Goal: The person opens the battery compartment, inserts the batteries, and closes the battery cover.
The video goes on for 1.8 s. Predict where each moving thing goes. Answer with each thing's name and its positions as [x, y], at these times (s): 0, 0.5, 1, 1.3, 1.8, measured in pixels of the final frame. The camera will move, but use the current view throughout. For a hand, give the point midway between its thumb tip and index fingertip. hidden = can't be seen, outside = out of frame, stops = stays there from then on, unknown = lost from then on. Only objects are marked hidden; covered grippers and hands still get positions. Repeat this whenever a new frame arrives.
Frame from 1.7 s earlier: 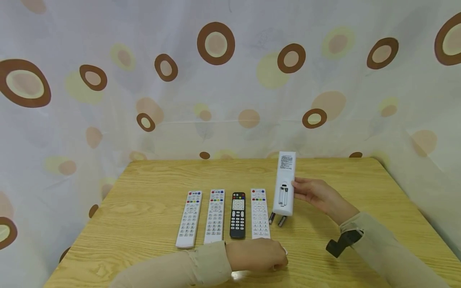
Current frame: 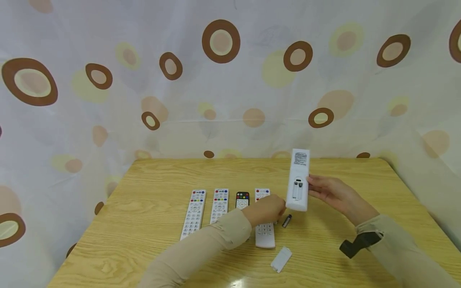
dark battery: hidden hidden [286, 210] [275, 205] [271, 191]
left hand: [284, 214] [286, 214] [286, 213] [278, 205] [271, 185]

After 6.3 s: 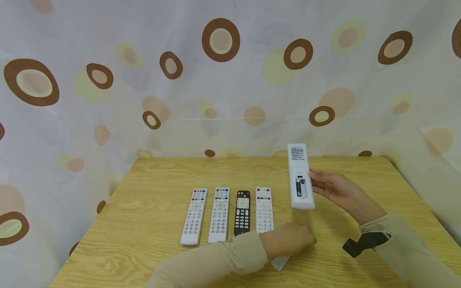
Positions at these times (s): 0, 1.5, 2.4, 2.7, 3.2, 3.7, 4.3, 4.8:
white remote control with blue logo: [300, 176] [298, 175] [292, 178] [291, 178] [289, 180] stops
dark battery: [298, 189] [296, 187] [290, 193] [289, 194] [287, 196] stops
dark battery: hidden [302, 225] [287, 187] [286, 183] [287, 184] [287, 187] [289, 194] [289, 196]
left hand: [310, 242] [307, 222] [290, 188] [291, 183] [289, 181] [288, 188] [293, 204] [293, 209]
right hand: [311, 171] [310, 170] [302, 173] [299, 173] stops

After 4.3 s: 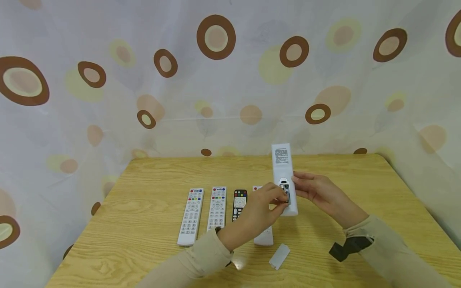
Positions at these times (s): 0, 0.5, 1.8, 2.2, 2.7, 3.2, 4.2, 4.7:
white battery cover: [279, 256] [279, 256] [279, 256] [279, 256] [279, 256] [288, 251] [291, 259] [293, 258]
left hand: [291, 202] [290, 207] [283, 195] [283, 195] [285, 233] [285, 268] [288, 285] [293, 273]

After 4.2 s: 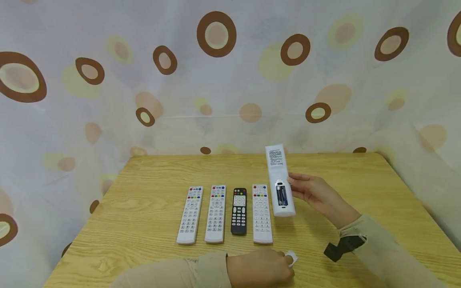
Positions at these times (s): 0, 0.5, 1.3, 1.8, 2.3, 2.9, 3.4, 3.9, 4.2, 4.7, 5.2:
white remote control with blue logo: [279, 180] [279, 180] [279, 180] [276, 182] [273, 183] [274, 182] [274, 182] [274, 180] [269, 177] [269, 183] [278, 190]
white battery cover: [290, 258] [293, 257] [298, 251] [269, 196] [276, 200] [276, 198] [275, 198] [276, 197] hidden hidden hidden
left hand: [287, 283] [292, 271] [294, 248] [275, 186] [282, 186] [278, 183] [273, 181] [275, 178] [276, 176] [269, 176] [275, 185]
right hand: [291, 175] [291, 175] [288, 175] [286, 178] [285, 179] [286, 178] [286, 177] [285, 176] [279, 175] [283, 182] [291, 189]

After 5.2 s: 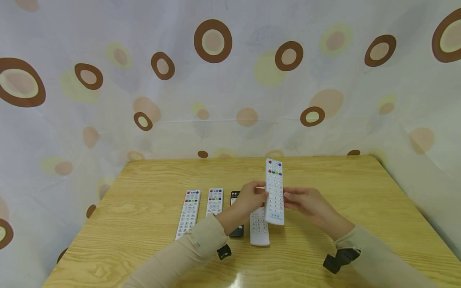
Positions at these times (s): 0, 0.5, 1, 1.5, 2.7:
white remote control with blue logo: [274, 191] [282, 202] [283, 211] stops
left hand: [271, 186] [280, 204] [283, 207] [284, 209] [271, 200]
right hand: [286, 191] [293, 200] [294, 209] [295, 209] [300, 202]

